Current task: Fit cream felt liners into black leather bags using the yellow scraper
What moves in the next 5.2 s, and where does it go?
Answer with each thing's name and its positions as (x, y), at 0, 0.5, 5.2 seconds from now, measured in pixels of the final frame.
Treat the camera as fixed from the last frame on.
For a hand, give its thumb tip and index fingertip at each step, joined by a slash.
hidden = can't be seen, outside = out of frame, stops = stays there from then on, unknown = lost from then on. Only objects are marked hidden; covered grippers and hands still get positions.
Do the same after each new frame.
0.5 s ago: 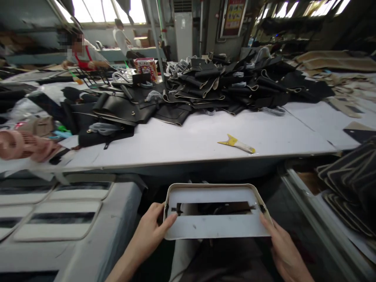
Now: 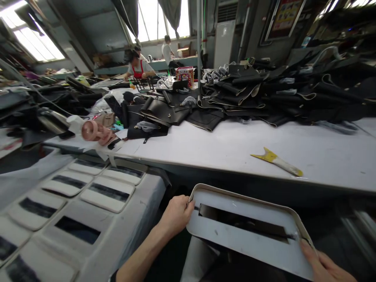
black leather bag: (244, 262) (247, 276) (189, 256)
cream felt liner with black stripe: (107, 193) (107, 193) (114, 184)
left hand: (193, 200)/(189, 212) (193, 208)/(192, 221) (129, 191)/(139, 178)

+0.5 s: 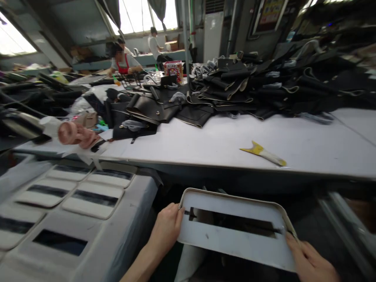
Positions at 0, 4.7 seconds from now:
black leather bag: (235, 265) (165, 264)
cream felt liner with black stripe: (93, 199) (77, 194)
left hand: (181, 207)/(180, 219) (98, 200)/(112, 184)
right hand: (282, 235)/(284, 250) (140, 175)/(144, 161)

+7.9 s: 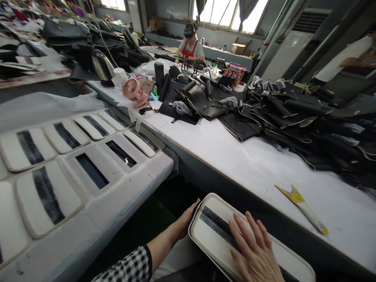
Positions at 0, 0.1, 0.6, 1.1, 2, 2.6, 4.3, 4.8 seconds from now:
black leather bag: (214, 266) (211, 265) (214, 273) (214, 270) (225, 281) outside outside outside
cream felt liner with black stripe: (247, 247) (247, 246) (247, 253) (250, 252) (259, 262) (261, 259) (257, 257) (255, 256)
left hand: (200, 200)/(212, 209) (200, 199)/(214, 211) (204, 203)/(214, 214) (200, 201)/(209, 210) (206, 206)/(208, 200) (205, 208)/(206, 199) outside outside
right hand: (232, 247)/(225, 222) (221, 253)/(217, 225) (220, 242)/(215, 222) (209, 228)/(207, 207) (211, 228)/(210, 207) (213, 227)/(211, 208) unknown

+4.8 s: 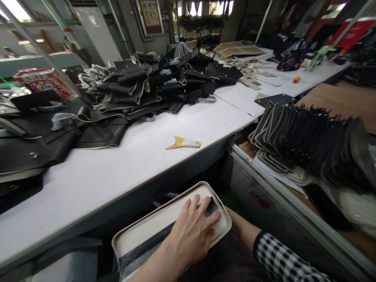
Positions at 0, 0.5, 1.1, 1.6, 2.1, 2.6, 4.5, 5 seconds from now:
black leather bag: (203, 262) (202, 263) (200, 262) (198, 268) (198, 270) (197, 270) (176, 192) (176, 194)
cream felt liner with black stripe: (170, 233) (169, 233) (166, 237) (164, 240) (165, 240) (167, 239) (185, 214) (188, 214)
left hand: (212, 231)/(221, 215) (215, 228)/(216, 209) (212, 214)/(212, 206) (210, 215)/(211, 205) (210, 213)/(213, 204) (207, 210)/(212, 207) (194, 211)/(190, 191) (194, 214)/(192, 194)

